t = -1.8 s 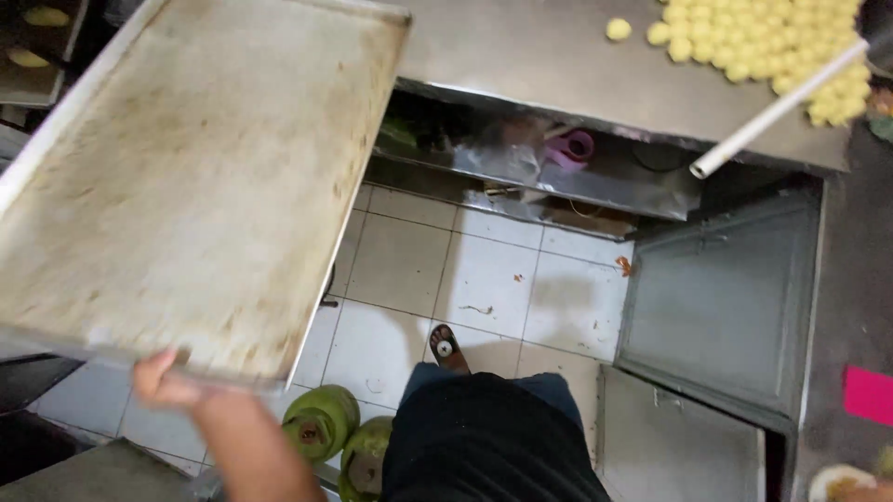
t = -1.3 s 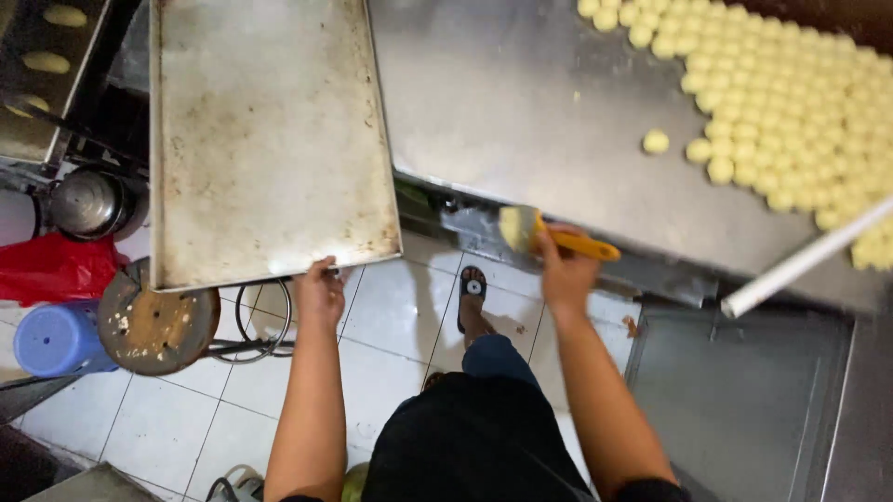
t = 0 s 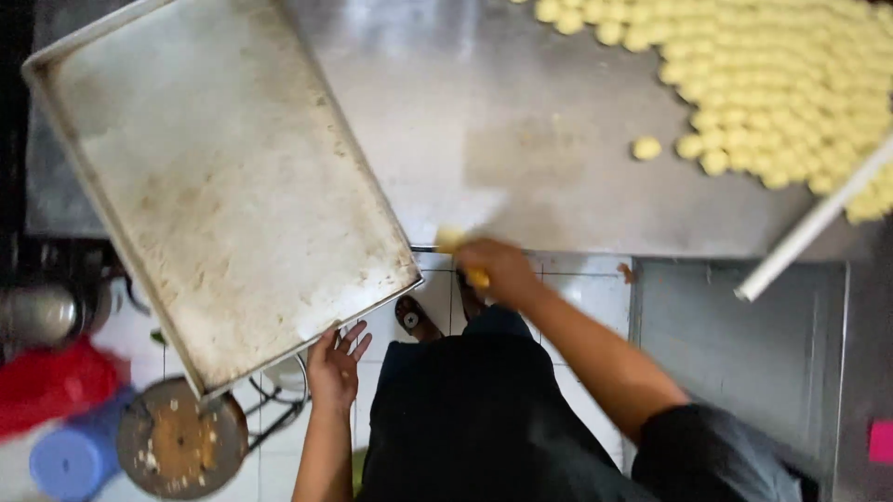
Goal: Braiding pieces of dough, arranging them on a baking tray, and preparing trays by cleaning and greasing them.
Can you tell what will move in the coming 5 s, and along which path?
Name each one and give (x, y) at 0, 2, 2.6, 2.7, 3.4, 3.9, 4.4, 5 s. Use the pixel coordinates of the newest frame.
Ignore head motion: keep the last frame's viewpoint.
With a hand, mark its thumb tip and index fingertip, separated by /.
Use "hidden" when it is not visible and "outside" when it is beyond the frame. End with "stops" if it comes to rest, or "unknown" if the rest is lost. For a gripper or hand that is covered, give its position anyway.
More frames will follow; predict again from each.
large metal baking tray: (223, 188) (189, 153) (174, 162) (168, 174) (240, 216) (175, 201) stops
pastry brush with orange handle: (462, 254) (431, 186) (371, 197) (419, 183) (795, 268) (875, 352) stops
yellow dough piece: (646, 148) (646, 148) (646, 148) (646, 148) (646, 148) (646, 148) (646, 148) (574, 181)
left hand: (331, 333)/(335, 330) (342, 391)/(342, 386) (260, 348)/(258, 352) (248, 343)/(245, 346) (291, 302)/(313, 295) (471, 318)/(460, 315) (496, 321)/(494, 324) (463, 274)/(465, 259)
right hand: (478, 257)/(468, 243) (464, 192)/(454, 176) (383, 198)/(370, 191) (437, 191)/(428, 185) (768, 281)/(772, 268) (876, 363)/(890, 368) (735, 207)/(737, 185) (584, 177)/(595, 164)

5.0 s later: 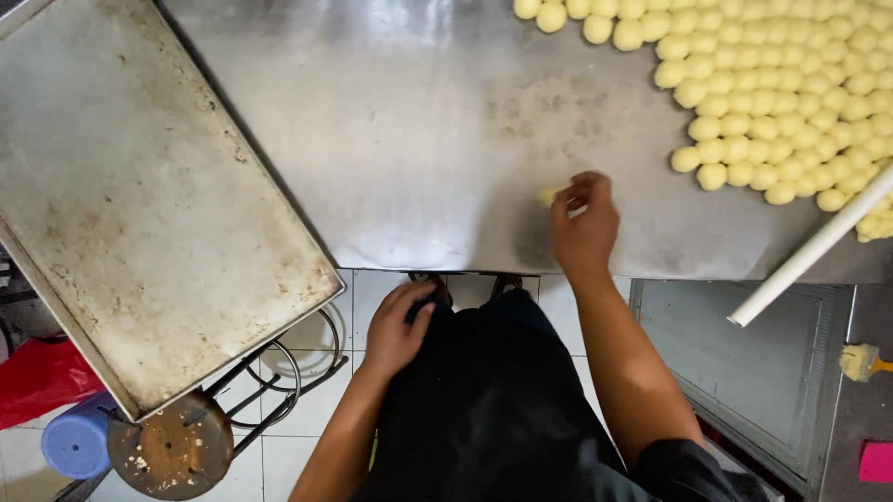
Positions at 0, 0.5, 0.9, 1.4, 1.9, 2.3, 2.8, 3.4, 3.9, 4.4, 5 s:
yellow dough piece: (555, 197) (506, 218) (526, 214) stops
yellow dough piece: (685, 159) (685, 159) (685, 159) (596, 169) (513, 179) stops
yellow dough piece: (670, 74) (670, 74) (670, 74) (670, 74) (670, 74) (670, 74) (652, 69) (492, 139) (500, 138) stops
left hand: (431, 301)/(434, 284) (507, 255)/(510, 227) (509, 273)/(512, 225) (488, 270)/(494, 235) (518, 219)/(518, 184) (513, 232)/(512, 187) (468, 260)/(468, 225) (490, 193)/(490, 155) (503, 194)/(494, 149) (444, 254)/(439, 224) (470, 251)/(477, 228)
right hand: (566, 193)/(577, 181) (518, 243)/(511, 213) (543, 252)/(540, 209) (661, 156)/(674, 134) (540, 178)/(535, 172) (538, 206)/(534, 168) (665, 82)/(677, 53) (524, 131)/(525, 131) (531, 165)/(520, 135) (654, 195)/(650, 207) (703, 251)/(700, 231)

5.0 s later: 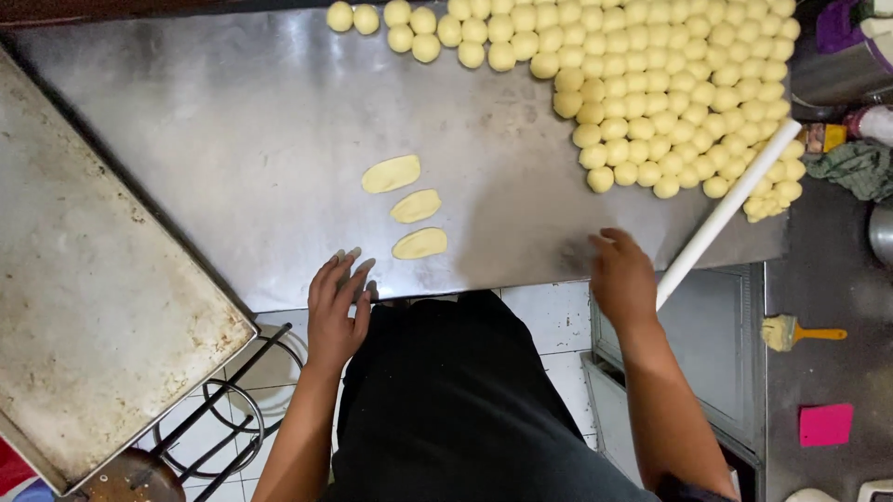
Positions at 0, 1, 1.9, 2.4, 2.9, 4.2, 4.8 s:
yellow dough piece: (600, 179) (481, 256) stops
yellow dough piece: (593, 156) (593, 156) (593, 156) (481, 216) (476, 214) (476, 222) (476, 222)
yellow dough piece: (586, 135) (586, 135) (586, 135) (586, 135) (586, 135) (462, 180) (462, 177)
left hand: (366, 289)/(367, 266) (439, 293)/(451, 271) (445, 302)/(457, 270) (434, 272)/(439, 245) (482, 265)/(481, 223) (475, 224)/(472, 185) (426, 235)/(417, 198)
right hand: (595, 257)/(591, 238) (498, 253)/(497, 250) (569, 205)/(577, 185) (498, 214)/(502, 199) (484, 255)/(481, 215) (469, 202)/(461, 170) (555, 105)/(561, 86)

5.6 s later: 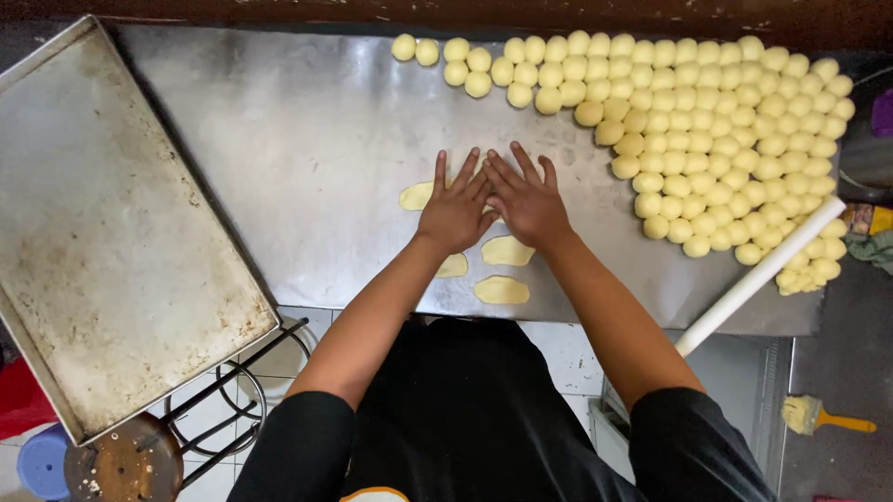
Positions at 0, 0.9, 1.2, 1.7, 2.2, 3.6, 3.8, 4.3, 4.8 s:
yellow dough piece: (625, 166) (452, 165) (407, 164) (408, 159) stops
yellow dough piece: hidden hidden hidden hidden (645, 195) (386, 275) stops
yellow dough piece: hidden hidden hidden hidden hidden (616, 186) (616, 186) (489, 209) (350, 257)
left hand: (500, 212)/(497, 173) (376, 249)/(369, 222) (386, 212)/(379, 177) (409, 204)/(406, 163) (352, 256)/(344, 224) (359, 332)/(358, 293) (353, 329)/(346, 293) (327, 320)/(319, 290) (361, 285)/(353, 251)
right hand: (491, 197)/(487, 162) (561, 174)/(570, 148) (422, 156)/(427, 150) (412, 193)/(409, 156) (623, 207)/(652, 184) (400, 306)/(394, 264) (527, 229)/(527, 208) (493, 216)/(496, 197) (367, 264)/(354, 238)

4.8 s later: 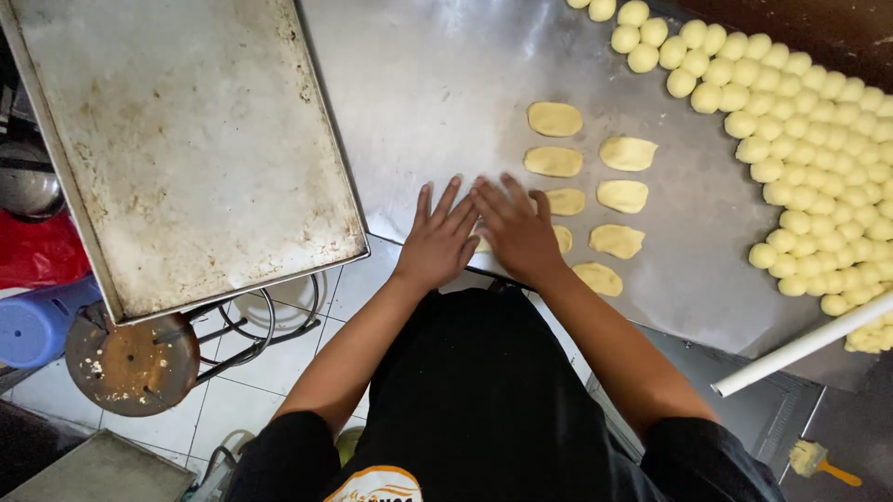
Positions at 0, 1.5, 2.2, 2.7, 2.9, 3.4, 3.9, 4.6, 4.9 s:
yellow dough piece: (474, 205) (487, 188) stops
yellow dough piece: hidden (767, 166) (767, 166) (767, 166) (767, 166) (767, 166) (706, 149) (464, 105) (461, 97)
left hand: (478, 237)/(482, 199) (449, 205)/(446, 173) (483, 203)/(464, 149) (541, 211)/(529, 154) (544, 212)/(530, 151) (501, 238)/(494, 199) (477, 242)/(467, 214) (457, 140)/(461, 92) (453, 147)/(452, 98)
right hand: (488, 217)/(480, 185) (496, 143)/(498, 143) (554, 174)/(574, 135) (539, 207)/(569, 161) (588, 222)/(629, 179) (715, 192)/(757, 168) (697, 155)/(727, 128) (474, 122)/(473, 85) (472, 126)/(478, 85)

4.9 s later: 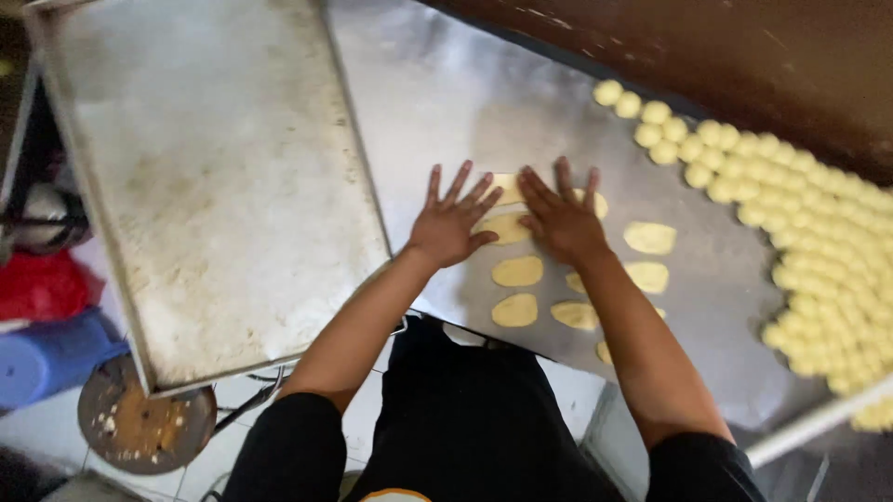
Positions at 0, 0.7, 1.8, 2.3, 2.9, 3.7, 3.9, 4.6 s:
yellow dough piece: hidden hidden (797, 339) (797, 295) (717, 385) (732, 385) stops
yellow dough piece: hidden hidden hidden hidden outside outside (876, 288) (832, 380)
left hand: (500, 240)/(498, 193) (498, 388)/(487, 388) (580, 340)/(567, 343) (562, 365)/(557, 363) (682, 402)/(704, 385) (646, 392)/(677, 364) (651, 387)/(671, 363) (700, 365)/(714, 335)
right hand: (516, 220)/(521, 180) (603, 254)/(609, 224) (772, 333)/(802, 329) (767, 302)/(796, 288) (706, 392)/(714, 372) (771, 307)/(799, 299) (799, 273)/(818, 249) (742, 355)/(748, 338)

